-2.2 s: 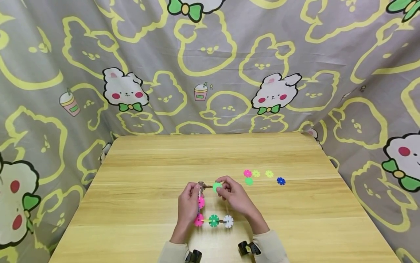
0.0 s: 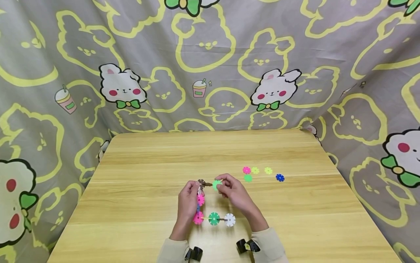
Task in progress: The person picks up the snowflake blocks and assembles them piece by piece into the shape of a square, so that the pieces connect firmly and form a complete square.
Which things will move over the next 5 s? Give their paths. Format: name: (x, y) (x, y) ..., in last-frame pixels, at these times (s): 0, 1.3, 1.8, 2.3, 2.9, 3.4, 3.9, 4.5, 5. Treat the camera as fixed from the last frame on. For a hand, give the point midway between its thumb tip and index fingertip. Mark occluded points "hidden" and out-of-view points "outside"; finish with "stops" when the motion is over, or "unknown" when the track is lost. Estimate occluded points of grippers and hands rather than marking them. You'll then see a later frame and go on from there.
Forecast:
green snowflake block: (247, 178) (247, 178) (247, 178) (247, 178) (247, 178) (247, 178) (248, 177) (249, 180) (235, 178)
left hand: (199, 185) (202, 187) (206, 182) (210, 186) stops
right hand: (216, 184) (216, 184) (216, 186) (216, 185) (237, 178) (250, 179) (250, 177) (249, 181) (235, 179)

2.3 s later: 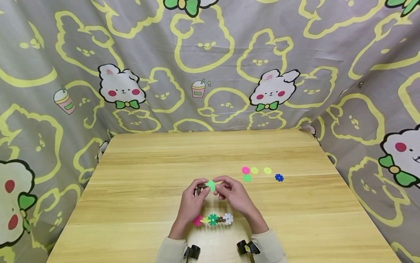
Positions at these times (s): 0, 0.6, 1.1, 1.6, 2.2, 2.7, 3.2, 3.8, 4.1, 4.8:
green snowflake block: (247, 178) (247, 178) (247, 178) (247, 177) (248, 180) (234, 178) (221, 185) (219, 187) stops
right hand: (215, 185) (236, 178) (249, 179) (249, 177) (248, 181) (234, 179) (221, 188) (218, 191) (217, 192) (214, 192)

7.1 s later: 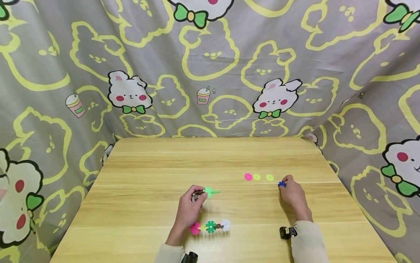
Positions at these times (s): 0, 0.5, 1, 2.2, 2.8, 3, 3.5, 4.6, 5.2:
multicolored snowflake block assembly: (203, 219) (204, 220) (204, 220) (205, 221) (205, 221) (205, 221) (207, 220) (218, 220) (214, 221)
light green snowflake block: (208, 192) (209, 192) (208, 193) (209, 193) (209, 194) (209, 194) (210, 193) (210, 203) (203, 204)
green snowflake block: (215, 192) (216, 192) (215, 193) (217, 193) (217, 193) (216, 194) (217, 193) (211, 196) (203, 196)
blue snowflake block: (282, 183) (277, 184) (253, 181) (225, 192) (225, 191) (224, 191) (223, 189) (213, 189) (202, 187)
right hand: (284, 186) (278, 184) (253, 182) (224, 191) (224, 191) (223, 191) (222, 190) (212, 185) (226, 178)

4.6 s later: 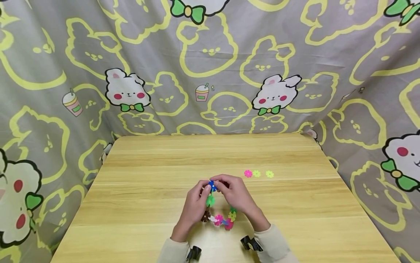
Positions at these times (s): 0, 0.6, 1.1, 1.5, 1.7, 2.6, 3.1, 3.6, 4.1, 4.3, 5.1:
light green snowflake block: (210, 200) (203, 201) (201, 201) (202, 201) (202, 201) (203, 202) (204, 203) (205, 205) (206, 206) (207, 206) (202, 204)
green snowflake block: (211, 194) (203, 193) (200, 193) (201, 193) (201, 193) (202, 194) (203, 194) (205, 196) (206, 197) (207, 197) (202, 195)
blue snowflake block: (213, 186) (202, 184) (199, 184) (200, 185) (200, 185) (202, 186) (202, 186) (205, 188) (206, 189) (207, 188) (202, 187)
pink snowflake block: (248, 174) (248, 174) (248, 174) (248, 174) (249, 175) (235, 176) (222, 183) (215, 186) (213, 188) (213, 188) (209, 187)
left hand: (212, 187) (201, 189) (199, 187) (200, 188) (200, 188) (201, 189) (202, 189) (204, 190) (205, 192) (206, 192) (200, 190)
right hand: (212, 183) (226, 175) (249, 170) (249, 174) (250, 177) (235, 178) (221, 185) (214, 189) (212, 192) (213, 192) (220, 186)

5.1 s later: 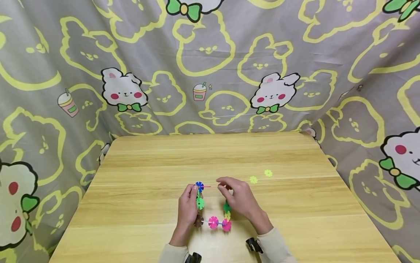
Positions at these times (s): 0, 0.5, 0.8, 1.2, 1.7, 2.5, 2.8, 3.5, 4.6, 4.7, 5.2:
yellow snowflake block: (253, 179) (253, 179) (253, 179) (252, 178) (252, 179) (243, 179) (227, 179) (216, 179) (215, 182) (215, 183) (213, 185)
right hand: (218, 186) (247, 173) (255, 173) (253, 178) (252, 180) (241, 181) (226, 181) (215, 180) (213, 185) stops

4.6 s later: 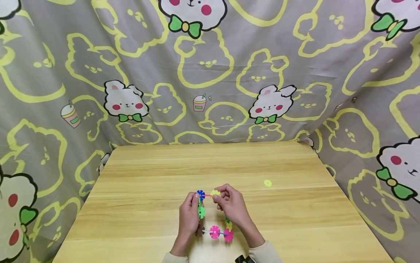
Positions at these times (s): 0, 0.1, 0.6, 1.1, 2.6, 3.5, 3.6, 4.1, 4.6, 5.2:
blue snowflake block: (200, 194) (200, 195) (200, 197) (200, 197) (196, 203) (192, 201) stops
pink snowflake block: (207, 195) (207, 196) (207, 198) (207, 199) (202, 201) stops
yellow snowflake block: (215, 194) (215, 194) (214, 196) (215, 197) (209, 197) (204, 197) stops
left hand: (200, 198) (200, 198) (199, 200) (200, 200) (208, 199) (202, 198) stops
right hand: (213, 196) (213, 196) (212, 199) (212, 200) (211, 198) (261, 180) (264, 180) (270, 183) (269, 185) (264, 188)

